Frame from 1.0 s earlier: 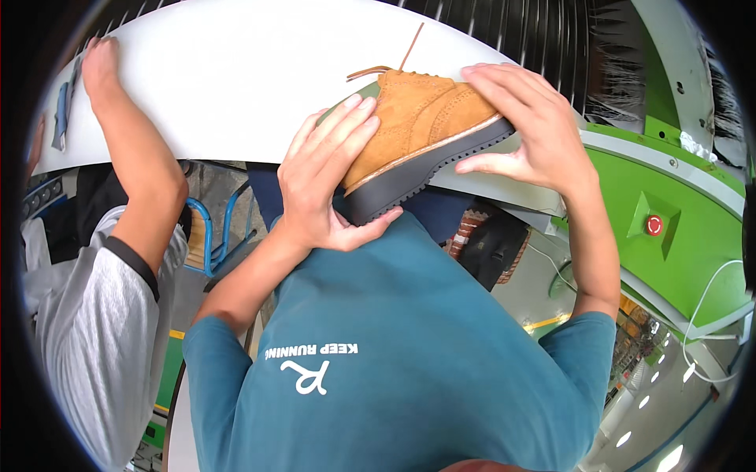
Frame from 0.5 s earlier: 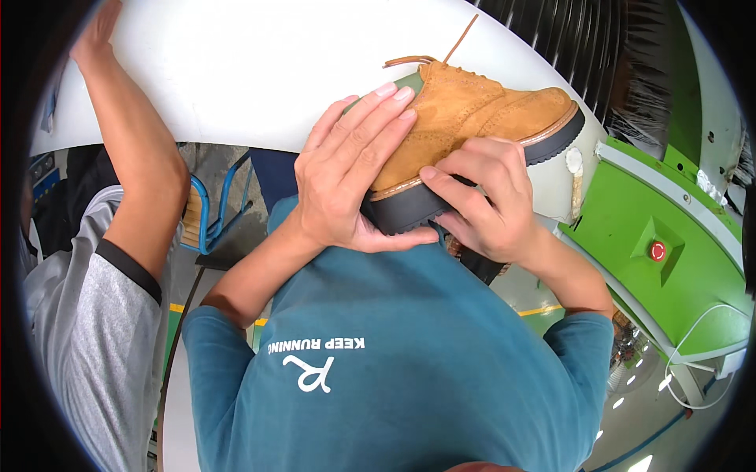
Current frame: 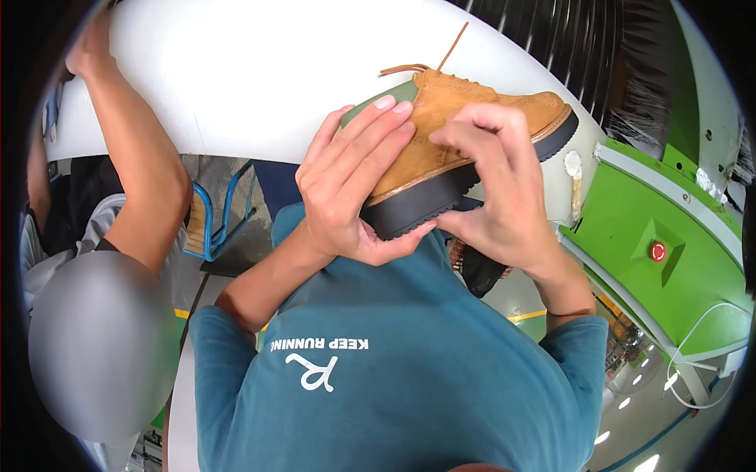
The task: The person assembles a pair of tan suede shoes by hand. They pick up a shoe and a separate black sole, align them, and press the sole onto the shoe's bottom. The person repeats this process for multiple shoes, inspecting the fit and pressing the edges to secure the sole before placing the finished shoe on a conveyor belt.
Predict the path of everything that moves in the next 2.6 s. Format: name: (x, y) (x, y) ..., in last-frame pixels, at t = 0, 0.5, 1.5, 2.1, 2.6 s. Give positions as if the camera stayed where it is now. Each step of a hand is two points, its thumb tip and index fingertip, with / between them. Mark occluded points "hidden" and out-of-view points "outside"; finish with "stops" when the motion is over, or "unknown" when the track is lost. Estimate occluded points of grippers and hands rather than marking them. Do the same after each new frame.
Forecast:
tan suede shoe with black sole: (439, 147) (448, 139) (430, 79) (464, 94) (463, 110)
left hand: (423, 208)/(411, 124) (412, 210)/(406, 126) (365, 120)/(332, 27) (411, 138)/(413, 34) (420, 149)/(399, 54)
right hand: (433, 210)/(436, 140) (481, 179)/(493, 96) (465, 146)/(555, 52) (455, 151)/(559, 53) (502, 164)/(566, 51)

